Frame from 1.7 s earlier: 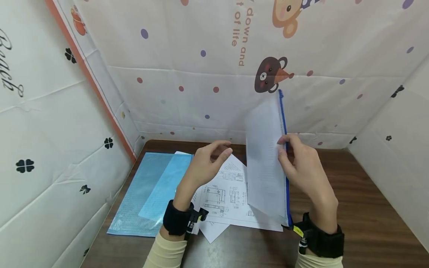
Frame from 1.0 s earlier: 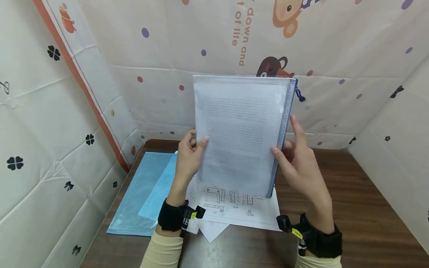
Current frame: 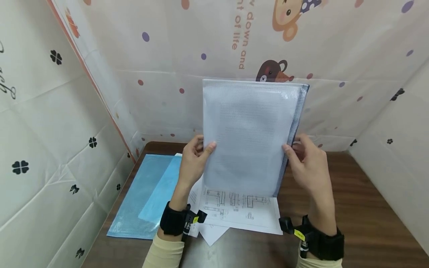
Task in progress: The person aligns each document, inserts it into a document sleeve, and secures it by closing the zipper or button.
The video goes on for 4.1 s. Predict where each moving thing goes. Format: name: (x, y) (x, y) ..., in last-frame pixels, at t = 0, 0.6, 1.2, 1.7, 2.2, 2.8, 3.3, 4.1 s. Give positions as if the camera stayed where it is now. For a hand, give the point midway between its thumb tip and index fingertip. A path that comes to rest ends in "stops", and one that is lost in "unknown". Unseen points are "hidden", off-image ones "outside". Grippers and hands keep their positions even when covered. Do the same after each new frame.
translucent white zipper sleeve with document: (250, 137) (293, 153) (313, 189) (313, 196) (312, 196) (319, 199) stops
left hand: (216, 142) (260, 159) (288, 186) (290, 191) (300, 194) (285, 166) (232, 155) (208, 157)
right hand: (291, 142) (332, 145) (348, 178) (344, 188) (322, 186) (303, 171) (275, 160) (266, 162)

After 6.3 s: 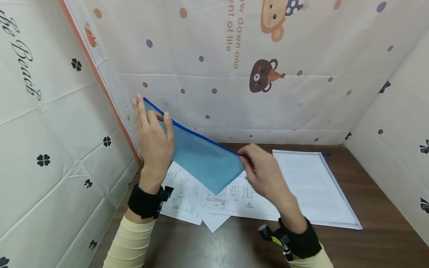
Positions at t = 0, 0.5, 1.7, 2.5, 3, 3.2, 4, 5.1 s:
blue zipper sleeve: (196, 155) (214, 173) (202, 170) (201, 168) (203, 167) (206, 167) (215, 168) (222, 166)
left hand: (163, 116) (241, 153) (251, 161) (249, 157) (253, 162) (248, 158) (245, 156) (241, 154)
right hand: (240, 158) (252, 160) (248, 161) (253, 163) (253, 161) (255, 160) (263, 158) (268, 154)

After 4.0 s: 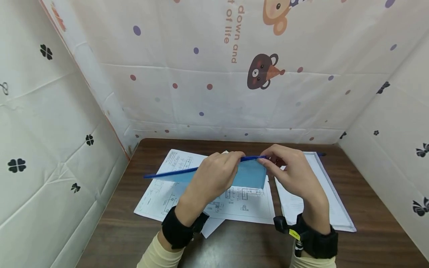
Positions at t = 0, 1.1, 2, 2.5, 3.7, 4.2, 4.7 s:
blue zipper sleeve: (211, 174) (220, 173) (234, 167) (237, 166) (240, 166) (242, 167) (243, 172)
left hand: (243, 160) (240, 158) (230, 153) (227, 152) (223, 151) (222, 151) (220, 155)
right hand: (263, 162) (268, 158) (288, 147) (294, 146) (298, 144) (300, 143) (302, 148)

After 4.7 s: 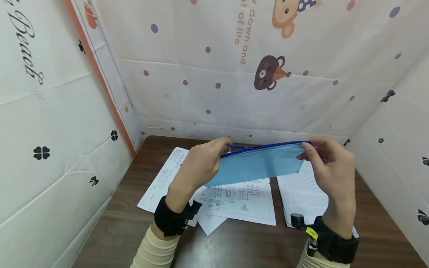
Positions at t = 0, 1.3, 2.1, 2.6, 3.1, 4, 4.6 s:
blue zipper sleeve: (251, 164) (263, 152) (270, 152) (275, 150) (289, 148) (269, 153) (265, 136)
left hand: (229, 147) (226, 140) (219, 138) (214, 135) (204, 134) (248, 158) (260, 157)
right hand: (308, 142) (321, 131) (338, 128) (347, 127) (370, 128) (320, 123) (266, 142)

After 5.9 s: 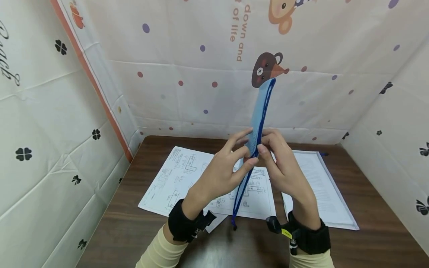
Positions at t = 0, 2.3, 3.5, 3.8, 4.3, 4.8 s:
blue zipper sleeve: (253, 149) (209, 182) (184, 174) stops
sheet with technical drawing: (236, 192) (236, 192) (235, 189) (235, 192) (235, 194) (240, 177)
left hand: (255, 164) (223, 174) (188, 160) stops
right hand: (260, 147) (213, 183) (237, 176) (240, 176) (240, 177) (246, 162)

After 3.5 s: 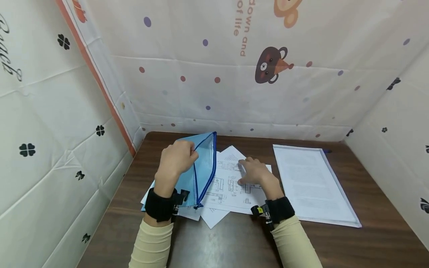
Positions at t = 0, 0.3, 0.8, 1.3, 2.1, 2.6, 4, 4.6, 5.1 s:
sheet with technical drawing: (238, 186) (238, 189) (238, 192) (243, 175) (277, 172) (271, 158) (257, 145) (254, 151) (248, 156)
left hand: (191, 157) (191, 157) (192, 157) (191, 157) (195, 158) (195, 158) (200, 154) (205, 154) (208, 153)
right hand: (240, 173) (242, 173) (243, 174) (249, 160) (282, 139) (297, 144) (283, 136) (277, 140) (271, 146)

